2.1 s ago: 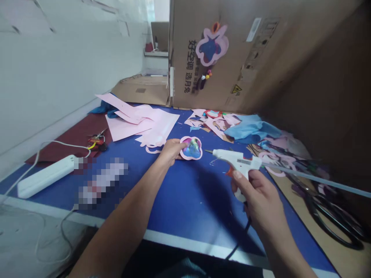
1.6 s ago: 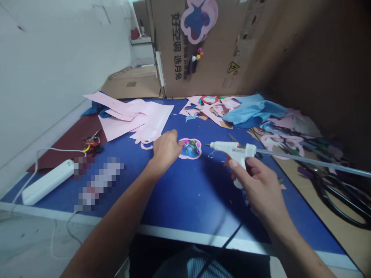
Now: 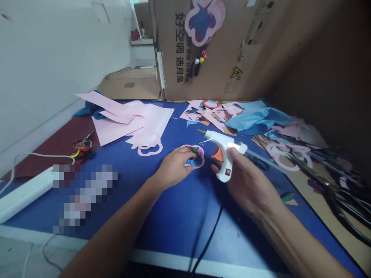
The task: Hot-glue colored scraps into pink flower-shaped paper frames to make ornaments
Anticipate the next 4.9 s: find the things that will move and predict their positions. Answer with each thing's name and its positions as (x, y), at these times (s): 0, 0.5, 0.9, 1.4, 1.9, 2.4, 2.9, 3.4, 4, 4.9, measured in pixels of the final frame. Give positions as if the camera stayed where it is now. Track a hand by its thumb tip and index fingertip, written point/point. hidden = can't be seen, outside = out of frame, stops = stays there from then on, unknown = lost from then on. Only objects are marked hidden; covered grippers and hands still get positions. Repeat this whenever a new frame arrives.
white hot glue gun: (225, 146) (220, 139) (216, 140) (216, 140) (220, 141) (217, 142) (218, 141) (216, 140) (222, 147) (219, 167)
right hand: (227, 146)/(219, 147) (222, 141)/(215, 142) (219, 140)/(210, 142) (218, 142)/(209, 144) (223, 143)/(216, 144) (220, 144)/(212, 146) (219, 143)/(210, 145) (218, 142)/(209, 144) (221, 149)/(215, 155) (215, 172)/(218, 182)

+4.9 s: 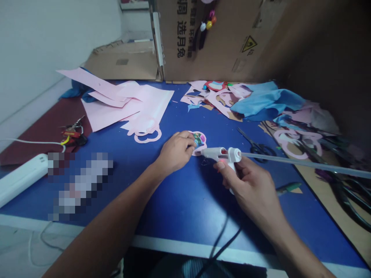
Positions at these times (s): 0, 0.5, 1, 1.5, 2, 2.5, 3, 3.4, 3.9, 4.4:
white hot glue gun: (223, 155) (217, 153) (218, 152) (221, 152) (225, 151) (227, 150) (244, 152) (248, 150) (248, 149) (250, 148)
left hand: (191, 146)/(196, 151) (191, 146)/(195, 153) (191, 146)/(196, 152) (191, 146)/(196, 151) (191, 146)/(196, 152) (192, 146)/(196, 152) (191, 149)/(199, 152) (193, 150)/(201, 152) (197, 155)/(203, 151) (207, 170)/(208, 147)
right hand: (218, 160)/(220, 170) (214, 158)/(215, 167) (215, 158)/(215, 166) (217, 158)/(218, 166) (221, 156)/(223, 167) (223, 155)/(225, 166) (237, 154)/(236, 169) (241, 152)/(240, 168) (243, 152)/(240, 167) (246, 150)/(241, 164)

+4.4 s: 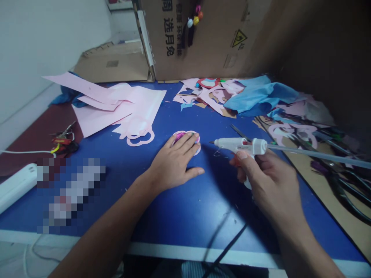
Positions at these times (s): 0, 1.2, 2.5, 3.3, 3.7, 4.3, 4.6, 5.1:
white hot glue gun: (242, 146) (243, 146) (242, 147) (243, 148) (241, 148) (237, 148) (232, 148) (228, 148)
left hand: (202, 170)/(202, 147) (196, 177)/(195, 146) (170, 144)/(179, 138) (170, 146)/(184, 145) (167, 144)/(178, 140) (164, 145)/(178, 132) (168, 141)/(178, 129) (170, 140)/(180, 129)
right hand: (237, 149)/(234, 163) (237, 149)/(234, 163) (235, 151)/(234, 166) (237, 151)/(234, 164) (234, 151)/(232, 167) (230, 149)/(227, 154) (230, 147)/(222, 154) (227, 146)/(219, 155)

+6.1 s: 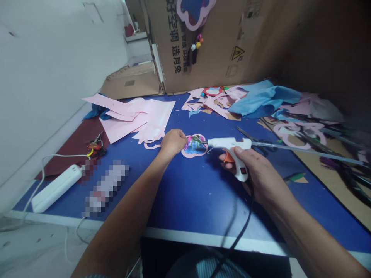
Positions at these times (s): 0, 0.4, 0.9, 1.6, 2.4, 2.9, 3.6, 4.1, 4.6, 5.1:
white hot glue gun: (233, 146) (234, 146) (233, 146) (234, 147) (234, 147) (234, 147) (230, 151) (211, 150) (202, 150) (202, 150)
left hand: (184, 141)/(186, 142) (185, 139)/(187, 139) (182, 141)/(187, 138) (182, 143)/(189, 143) (184, 145)/(192, 146) (185, 151)/(192, 150) (187, 150)/(191, 151) stops
right hand: (230, 145)/(224, 154) (229, 145)/(225, 153) (230, 145)/(224, 154) (231, 145)/(224, 155) (230, 145)/(224, 155) (230, 146)/(225, 154) (222, 152)/(223, 160) (206, 157)/(214, 164) (198, 155)/(210, 163) (199, 155)/(209, 163)

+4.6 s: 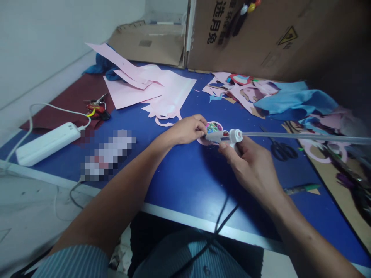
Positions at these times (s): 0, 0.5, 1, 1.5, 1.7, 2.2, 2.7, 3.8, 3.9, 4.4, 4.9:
white hot glue gun: (225, 137) (225, 137) (228, 138) (232, 139) (234, 140) (243, 141) (266, 141) (279, 137) (278, 137) (280, 137) (289, 135)
left hand: (202, 133)/(206, 138) (202, 134)/(205, 138) (202, 134)/(206, 137) (202, 134)/(206, 138) (201, 134)/(206, 138) (200, 134)/(205, 137) (195, 133)/(206, 139) (203, 157)/(210, 138) (202, 157)/(209, 138) (202, 136)/(203, 122) (212, 122)/(208, 121)
right hand: (220, 141)/(228, 153) (221, 141)/(227, 153) (224, 142)/(229, 154) (227, 143)/(231, 155) (230, 144)/(232, 156) (237, 145)/(237, 155) (261, 142)/(253, 155) (272, 139)/(261, 155) (272, 139)/(260, 154) (273, 138)/(261, 153) (285, 136)/(267, 152)

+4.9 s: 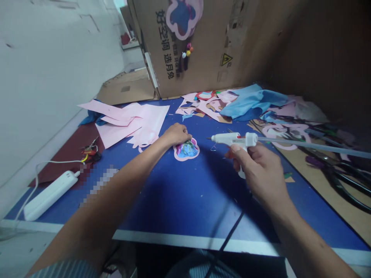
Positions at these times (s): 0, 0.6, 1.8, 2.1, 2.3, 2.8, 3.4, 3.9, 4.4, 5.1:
white hot glue gun: (237, 141) (239, 139) (238, 139) (240, 138) (240, 139) (215, 130) (207, 136) (207, 136) (211, 136) (211, 135)
pink paper flower ornament with blue multicolored center: (187, 149) (186, 151) (188, 165) (184, 169) (181, 174) (184, 136) (183, 139) stops
left hand: (190, 138)/(185, 139) (192, 139)/(188, 139) (191, 157)/(194, 151) (189, 168)/(196, 163) (187, 165)/(188, 164) (177, 134)/(174, 129) (170, 135)/(172, 131) (175, 141)/(181, 140) (180, 140)/(190, 135) (191, 146)/(194, 138)
right hand: (231, 143)/(229, 157) (233, 142)/(230, 155) (233, 141)/(228, 153) (236, 140)/(230, 152) (234, 140)/(229, 152) (207, 127)/(209, 131) (199, 136)/(199, 140) (199, 136)/(201, 141) (204, 135)/(204, 140) (205, 134)/(206, 139)

